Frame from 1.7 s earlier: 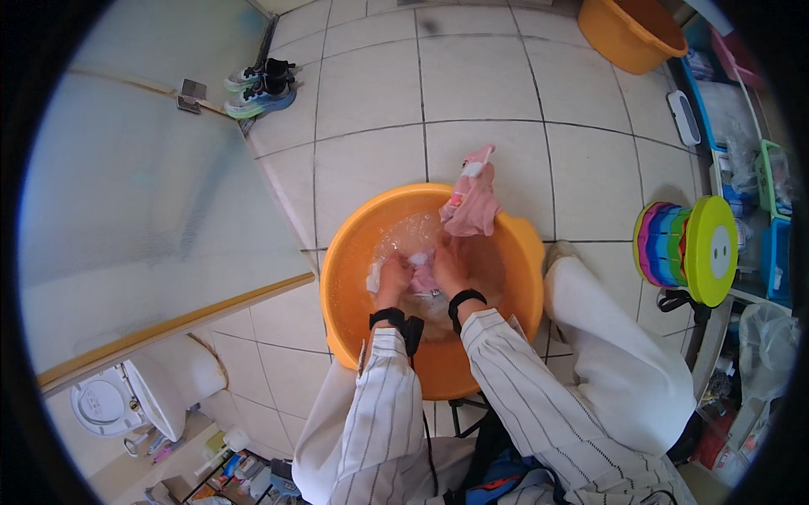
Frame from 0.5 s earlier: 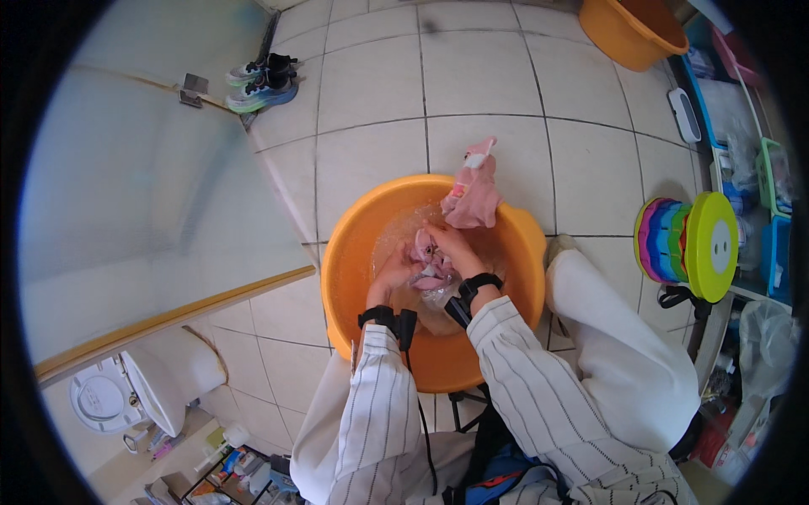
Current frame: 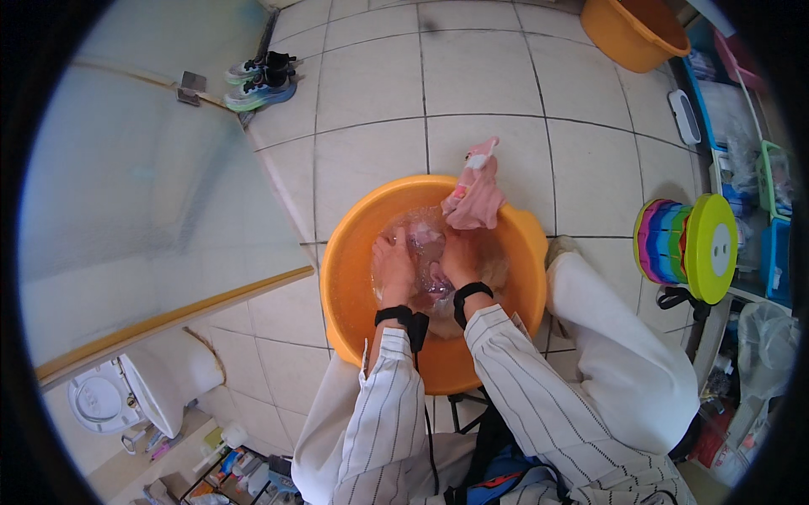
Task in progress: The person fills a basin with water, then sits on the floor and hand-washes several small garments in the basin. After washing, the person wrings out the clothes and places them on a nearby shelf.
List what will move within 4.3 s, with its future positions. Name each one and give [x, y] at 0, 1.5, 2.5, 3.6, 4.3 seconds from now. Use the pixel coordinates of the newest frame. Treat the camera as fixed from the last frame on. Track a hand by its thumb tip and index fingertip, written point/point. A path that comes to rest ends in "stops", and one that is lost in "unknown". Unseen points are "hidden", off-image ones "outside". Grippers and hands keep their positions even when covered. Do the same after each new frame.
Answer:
pink sock: [430, 256] [422, 259] [415, 263] [426, 264] [437, 257]
left hand: [407, 250]/[400, 229] [403, 238]/[408, 237] [401, 233]/[410, 236] [408, 233]/[421, 235] [417, 229]/[430, 234]
right hand: [447, 232]/[454, 217] [426, 245]/[421, 240] [411, 239]/[405, 245] [416, 228]/[417, 230] [416, 231]/[420, 231]

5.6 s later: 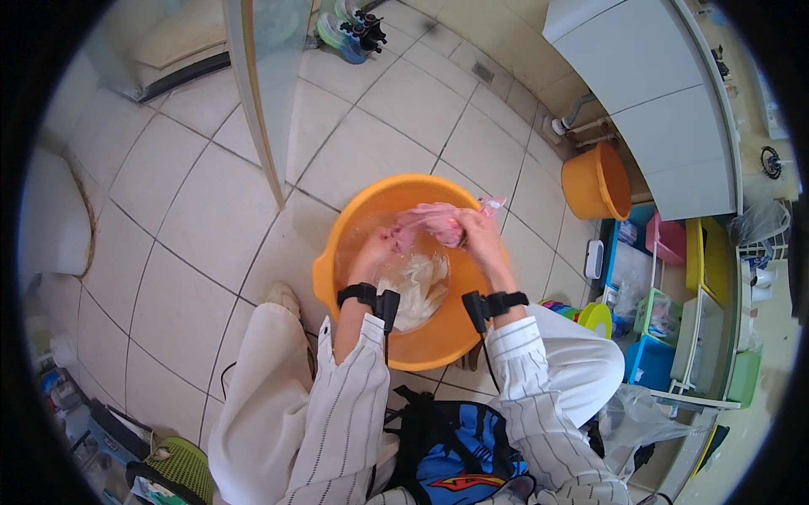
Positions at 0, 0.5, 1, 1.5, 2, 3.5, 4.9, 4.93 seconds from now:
pink sock: [427, 222] [392, 236] [401, 258] [394, 251] [397, 265] [399, 249] [417, 290] [415, 290]
left hand: [401, 246]/[402, 235] [381, 240]/[373, 230] [404, 234]/[410, 238] [388, 253]/[385, 249] [392, 240]/[390, 244] [393, 254]/[385, 241] [409, 290]/[442, 273] [407, 287]/[437, 269]
right hand: [456, 217]/[459, 229] [397, 255]/[395, 237] [400, 233]/[403, 246] [403, 249]/[409, 235] [396, 236]/[398, 244] [405, 252]/[401, 240] [407, 280]/[409, 279] [404, 285]/[407, 284]

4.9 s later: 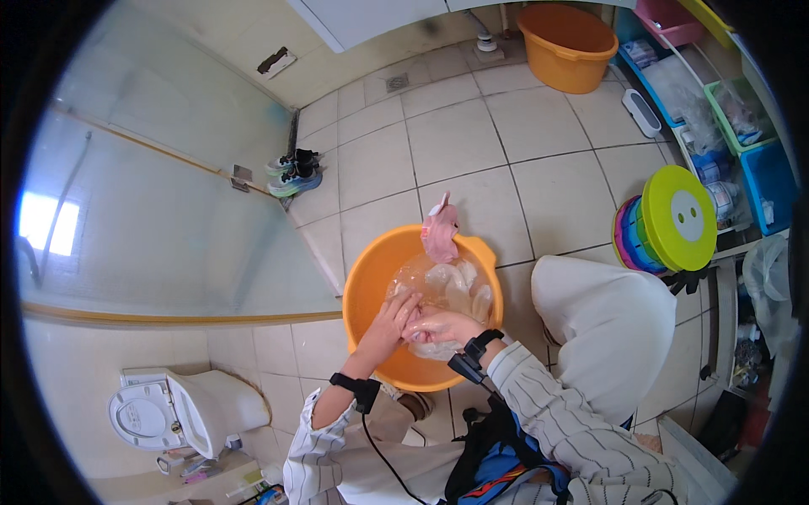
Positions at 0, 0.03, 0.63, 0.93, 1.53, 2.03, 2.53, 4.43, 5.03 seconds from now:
pink sock: [417, 326] [417, 326] [410, 315] [404, 346] [415, 311] [395, 301] [398, 281] [450, 245] [450, 245]
left hand: [410, 330]/[420, 304] [409, 328]/[417, 302] [415, 324]/[406, 300] [402, 337]/[406, 323] [412, 317]/[407, 311] [397, 316]/[390, 285] [389, 324]/[377, 286] [316, 336]/[334, 316] [362, 336]/[357, 321]
right hand: [407, 323]/[411, 320] [406, 328]/[411, 325] [420, 329]/[427, 328] [396, 357]/[403, 359] [420, 323]/[425, 318] [403, 292]/[408, 295] [427, 262]/[417, 242] [391, 295]/[383, 298] [419, 291]/[421, 263]

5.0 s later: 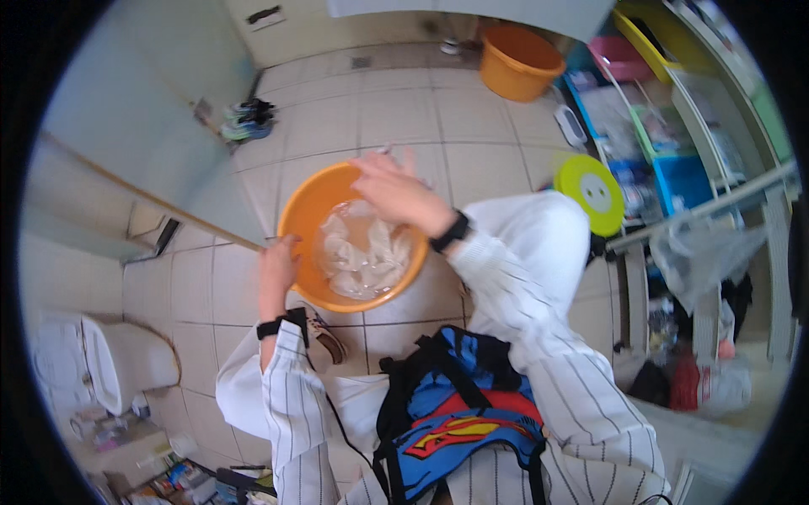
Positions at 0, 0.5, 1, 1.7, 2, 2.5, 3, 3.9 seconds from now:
left hand: [296, 252]/[293, 238] [290, 258]/[289, 246] [327, 229]/[335, 218] [237, 294]/[249, 275] [58, 319]/[85, 303] unknown
right hand: [366, 194]/[371, 172] [347, 220]/[344, 196] [511, 79]/[510, 67] [606, 123]/[601, 121] [756, 187]/[750, 179] unknown

